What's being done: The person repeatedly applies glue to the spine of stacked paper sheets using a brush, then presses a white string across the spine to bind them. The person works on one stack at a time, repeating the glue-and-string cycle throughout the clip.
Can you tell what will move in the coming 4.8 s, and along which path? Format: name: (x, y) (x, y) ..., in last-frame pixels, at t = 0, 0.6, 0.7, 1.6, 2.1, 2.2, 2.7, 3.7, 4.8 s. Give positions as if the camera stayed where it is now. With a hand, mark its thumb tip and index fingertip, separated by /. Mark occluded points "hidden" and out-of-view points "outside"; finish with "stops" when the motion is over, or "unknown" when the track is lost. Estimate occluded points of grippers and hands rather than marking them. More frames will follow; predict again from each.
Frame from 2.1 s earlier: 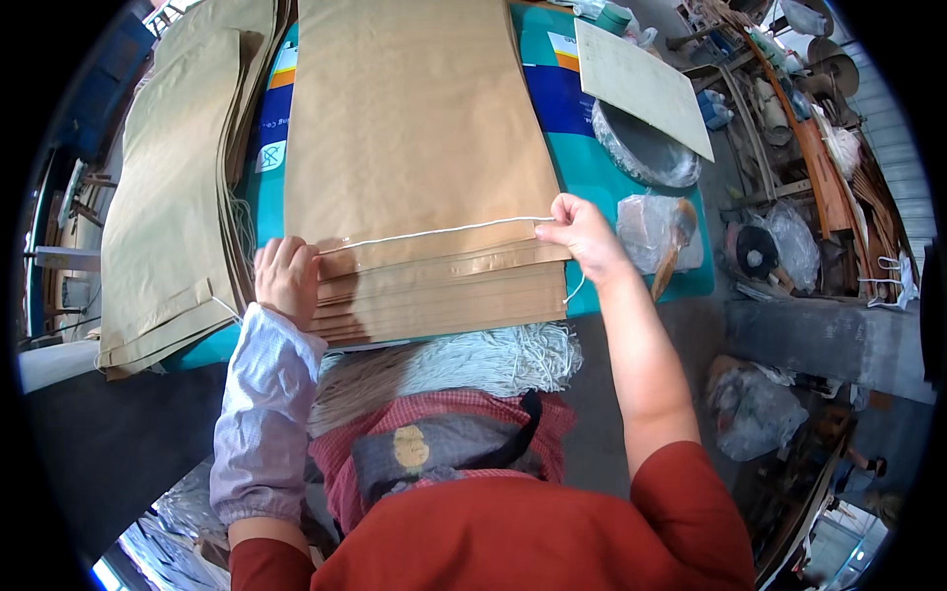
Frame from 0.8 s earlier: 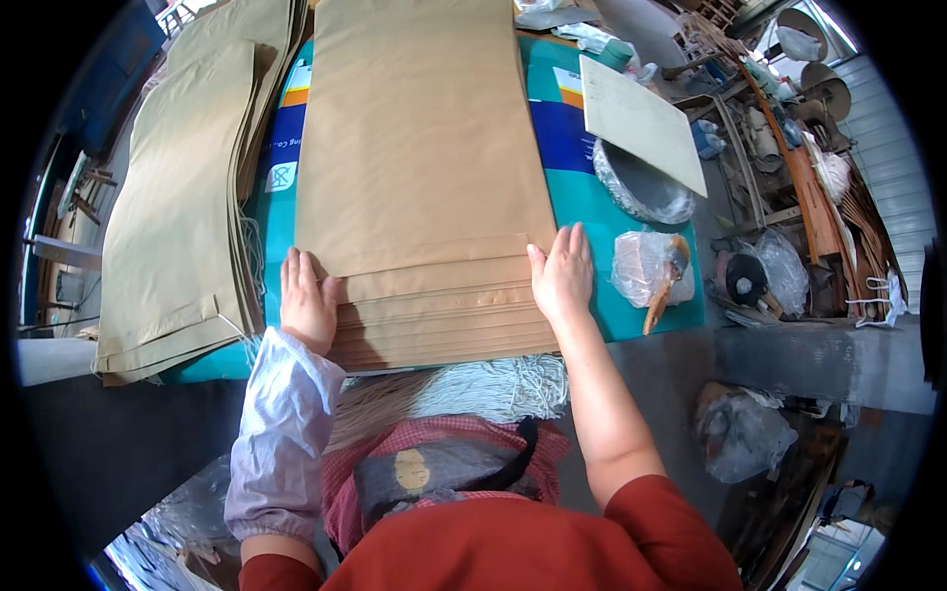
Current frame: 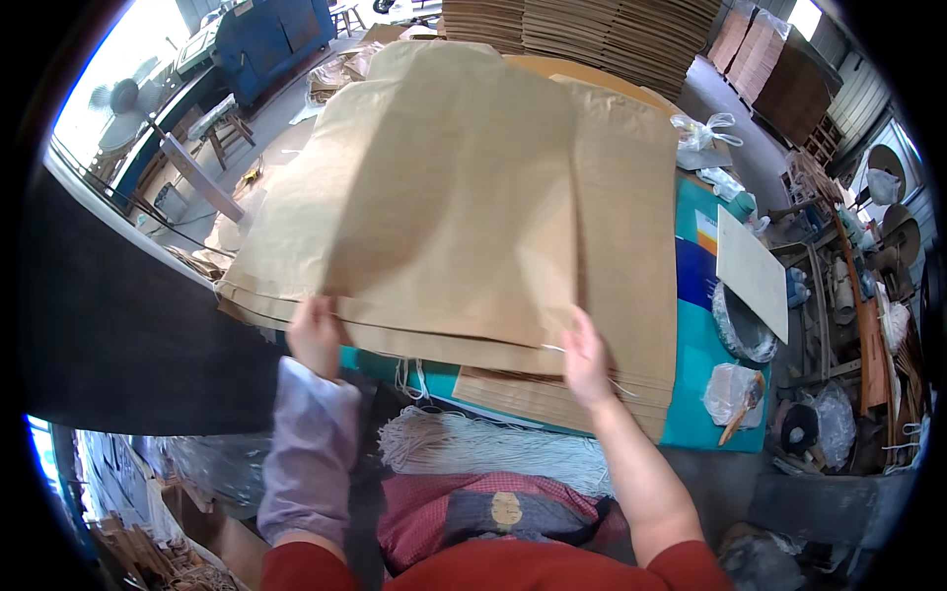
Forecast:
wooden-handled glue brush: (744, 408) (744, 408) (744, 395) (565, 310) (657, 343) (652, 325) (751, 406) stops
brown paper bag: (456, 207) (365, 205) stops
brown paper bag: (624, 244) (624, 244) (624, 244) (624, 244) (624, 244) (624, 244) (624, 244) (603, 258) (602, 235)
white string: (553, 349) (411, 334) stops
white string: hidden hidden hidden (531, 404) (521, 412) (514, 408) (514, 403) (576, 339) (472, 404)
left hand: (329, 298)/(328, 304) (382, 354)/(382, 349) (454, 438)/(456, 436) (495, 370)/(498, 356) (489, 370)/(494, 356) (484, 369)/(490, 355) (494, 374)/(500, 371) (497, 315)/(496, 302) (505, 322)/(501, 311)
right hand: (564, 333)/(568, 307) (653, 406)/(651, 389) (737, 410)/(735, 394) (552, 298)/(556, 314) (653, 329)/(658, 342) (646, 319)/(652, 333) (752, 415)/(754, 401) (663, 367)/(670, 365) (644, 346)/(651, 349)

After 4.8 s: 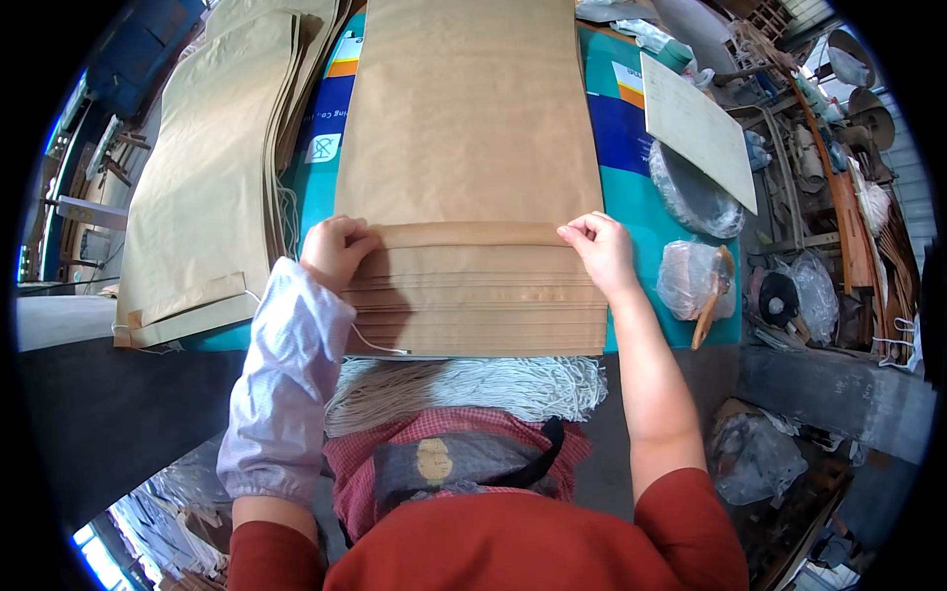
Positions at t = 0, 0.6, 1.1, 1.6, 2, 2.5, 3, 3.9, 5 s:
wooden-handled glue brush: (713, 295) (713, 295) (713, 295) (713, 295) (713, 295) (713, 295) (713, 295) (709, 288) (758, 201)
brown paper bag: (471, 111) (474, 114) (474, 91) (473, 89) (476, 94) (478, 86) (377, 135) (210, 183) (210, 183)
white string: (377, 346) (632, 290) (596, 241) (596, 235) (593, 235) (590, 227) (531, 267) (273, 314) (273, 314)
left hand: (375, 247)/(369, 235) (386, 254)/(341, 217) (364, 241)/(350, 210) (365, 241)/(351, 211) (360, 242)/(347, 213) (363, 240)/(349, 209) (261, 288)/(265, 294) (386, 402)/(384, 398) (389, 350)/(391, 347)
right hand: (559, 233)/(570, 234) (542, 248)/(589, 211) (595, 242)/(608, 225) (594, 239)/(606, 226) (585, 236)/(602, 222) (593, 231)/(601, 218) (553, 249)/(548, 232) (707, 308)/(700, 278) (751, 188)/(751, 203)

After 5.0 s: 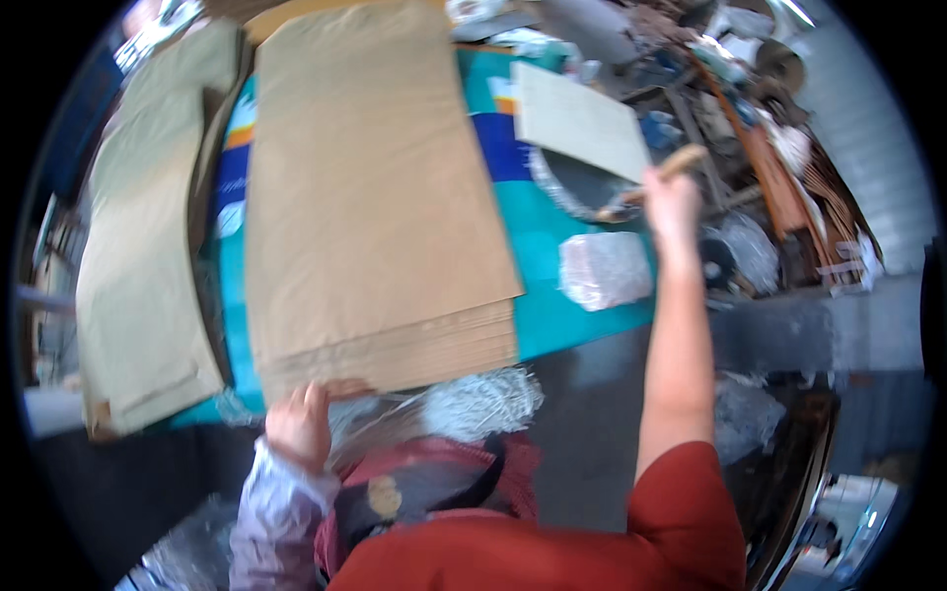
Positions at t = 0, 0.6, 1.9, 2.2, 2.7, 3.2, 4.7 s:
wooden-handled glue brush: (654, 180) (341, 310) (617, 286) stops
brown paper bag: (377, 185) (377, 185) (377, 185) (377, 185) (375, 187) (370, 185) (335, 179)
white string: (388, 409) (338, 390) (407, 443) (386, 421) (405, 301) (394, 305) (471, 319)
left hand: (320, 400)/(321, 397) (312, 389)/(310, 372) (328, 475)/(327, 475) (257, 426)/(255, 422) (288, 321)/(284, 312) (314, 348)/(319, 320) (255, 343)/(254, 349)
right hand: (645, 169)/(648, 183) (342, 318)/(338, 310) (530, 360)/(524, 339) (510, 386)/(502, 383) (502, 283)/(510, 278) (488, 289)/(485, 284) (492, 277)/(488, 259)

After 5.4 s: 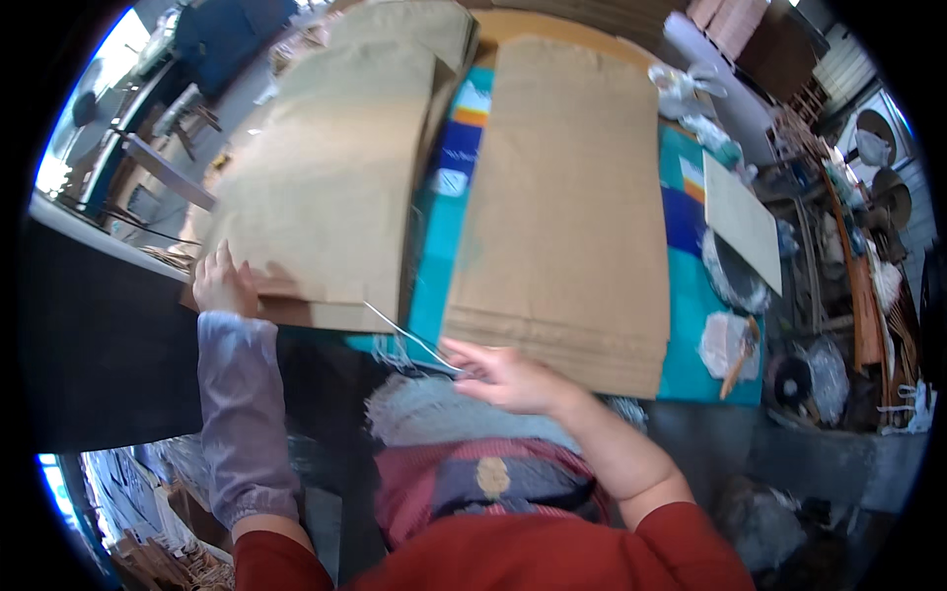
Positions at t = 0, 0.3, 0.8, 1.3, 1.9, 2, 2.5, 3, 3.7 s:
wooden-handled glue brush: (740, 356) (744, 358) (684, 337) (616, 296) (764, 340) (750, 354) stops
brown paper bag: (326, 185) (356, 183) stops
brown paper bag: (565, 185) (565, 185) (565, 185) (565, 185) (565, 185) (565, 185) (565, 185) (569, 211) (571, 200)
white string: (407, 334) (399, 315) (399, 315) (399, 315) (399, 315) (399, 315) (399, 315) (399, 315) hidden
white string: hidden hidden hidden (525, 357) (524, 362) (529, 362) (566, 377) (570, 307) (508, 297)
left hand: (238, 262)/(224, 242) (461, 424)/(459, 421) (459, 409)/(463, 398) (481, 346)/(479, 329) (465, 340)/(466, 329) (470, 333)/(473, 326) (444, 350)/(447, 349) (469, 290)/(464, 276) (488, 309)/(493, 287)
right hand: (460, 385)/(449, 339) (745, 376)/(742, 357) (683, 327)/(682, 327) (614, 282)/(620, 295) (762, 333)/(761, 328) (751, 358)/(752, 348) (643, 401)/(638, 395) (648, 326)/(652, 324) (635, 317)/(638, 313)

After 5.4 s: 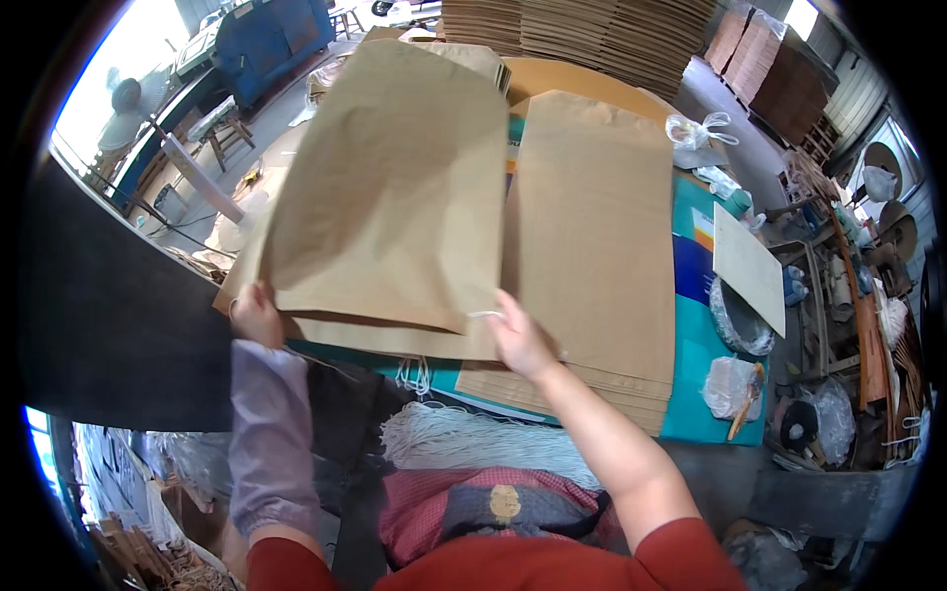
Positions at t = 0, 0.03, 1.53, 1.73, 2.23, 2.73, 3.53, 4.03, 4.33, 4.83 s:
wooden-handled glue brush: (746, 400) (746, 400) (774, 327) (774, 336) (650, 360) (571, 331) (717, 356) (744, 400) stops
brown paper bag: (397, 185) (385, 184) (356, 202) stops
brown paper bag: (592, 236) (592, 236) (592, 236) (592, 236) (592, 236) (592, 236) (592, 236) (592, 236) (592, 236) (584, 261)
white string: (485, 313) (467, 309) (410, 339) stops
white string: hidden hidden hidden hidden (522, 422) (525, 399) (520, 411) (533, 453) (591, 357) (582, 349)
left hand: (264, 283)/(262, 290) (256, 278)/(254, 286) (470, 458)/(467, 457) (490, 457)/(485, 456) (471, 403)/(481, 386) (485, 386)/(490, 368) (478, 371)/(480, 365) (516, 435)/(514, 440) (480, 333)/(485, 327) (488, 327)/(488, 322)
right hand: (489, 315)/(493, 291) (472, 311)/(476, 287) (771, 315)/(771, 326) (769, 322)/(771, 334) (644, 364)/(649, 352) (560, 333)/(562, 328) (721, 353)/(720, 350) (584, 480)/(578, 466) (680, 389)/(676, 385) (662, 375)/(663, 374)

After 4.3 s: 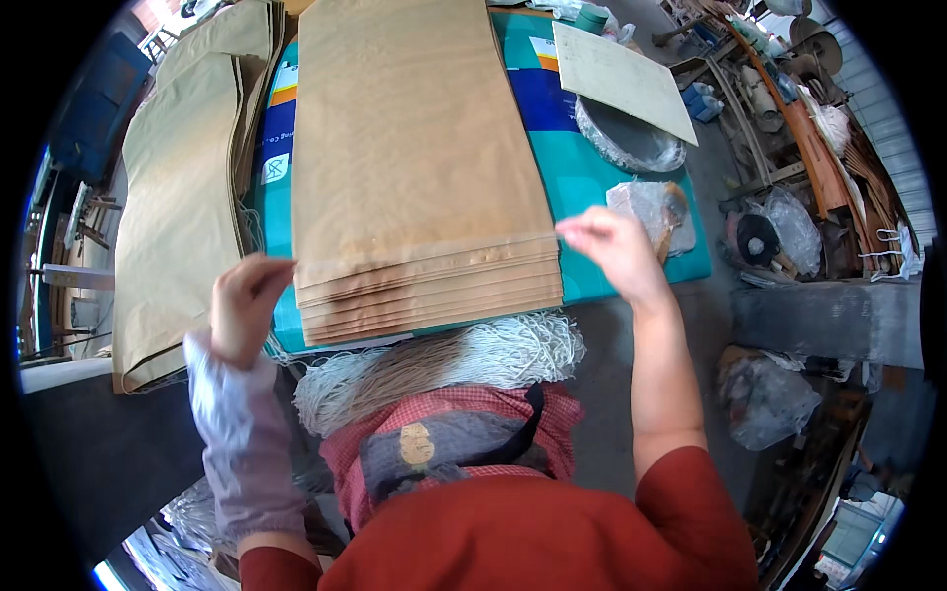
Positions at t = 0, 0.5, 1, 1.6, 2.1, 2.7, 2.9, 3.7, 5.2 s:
wooden-handled glue brush: (669, 225) (669, 225) (669, 225) (669, 225) (669, 225) (669, 225) (669, 225) (669, 225) (513, 205)
brown paper bag: (414, 136) (410, 143) (407, 142) (401, 129) (406, 133) (407, 116) (396, 126) (174, 235) (179, 245)
white string: (426, 248) (438, 236) (437, 235) (504, 238) (558, 243) (335, 323) (537, 250) (251, 334) (251, 334)
left hand: (287, 286)/(290, 276) (322, 265)/(319, 260) (328, 265)/(328, 255) (335, 261)/(330, 253) (396, 278)/(353, 235) (305, 263)/(283, 250) (300, 284)/(299, 294) (150, 353)/(131, 339) (337, 316)/(336, 296)
right hand: (559, 242)/(554, 238) (548, 229)/(550, 227) (537, 228)/(552, 220) (505, 210)/(514, 211) (438, 261)/(462, 204) (551, 216)/(544, 188) (537, 227)/(534, 201) (362, 383)/(337, 337) (499, 185)/(513, 197)

